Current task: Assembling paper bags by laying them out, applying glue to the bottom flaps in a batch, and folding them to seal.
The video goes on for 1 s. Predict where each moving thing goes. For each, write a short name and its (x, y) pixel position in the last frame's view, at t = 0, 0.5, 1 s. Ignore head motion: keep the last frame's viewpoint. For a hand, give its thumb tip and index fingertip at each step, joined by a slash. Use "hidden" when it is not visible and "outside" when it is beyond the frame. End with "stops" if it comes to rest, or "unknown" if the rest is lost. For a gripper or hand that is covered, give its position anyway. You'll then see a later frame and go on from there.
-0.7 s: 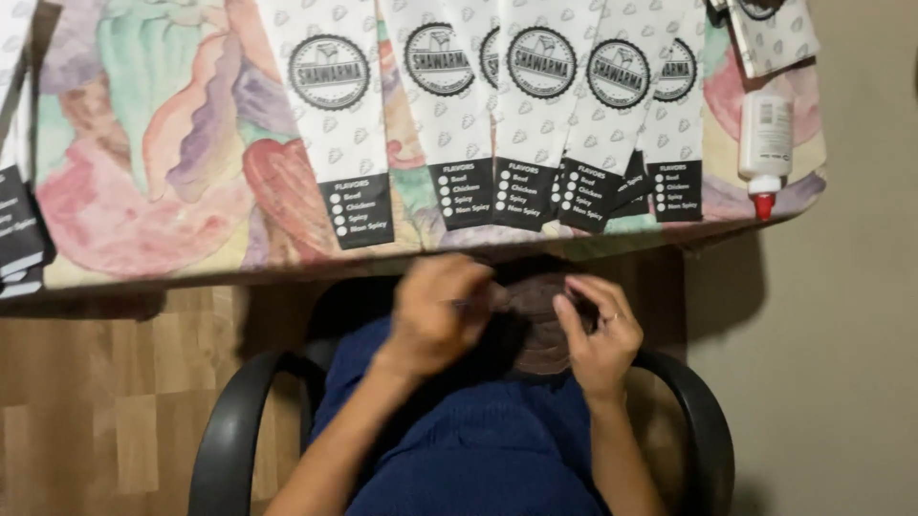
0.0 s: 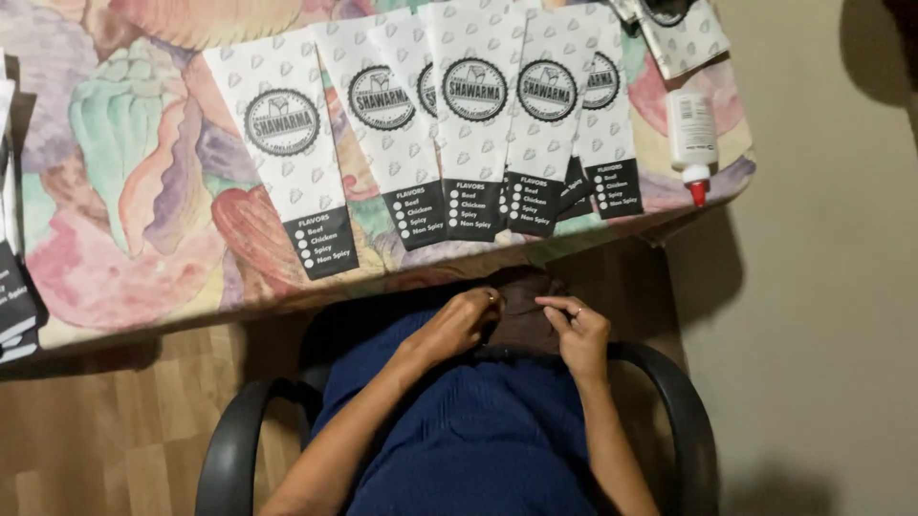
left hand: (499, 319)/(501, 305) (496, 329)/(498, 325) (499, 320)/(485, 319)
right hand: (544, 309)/(539, 302) (535, 334)/(540, 335) (532, 329)/(538, 327)

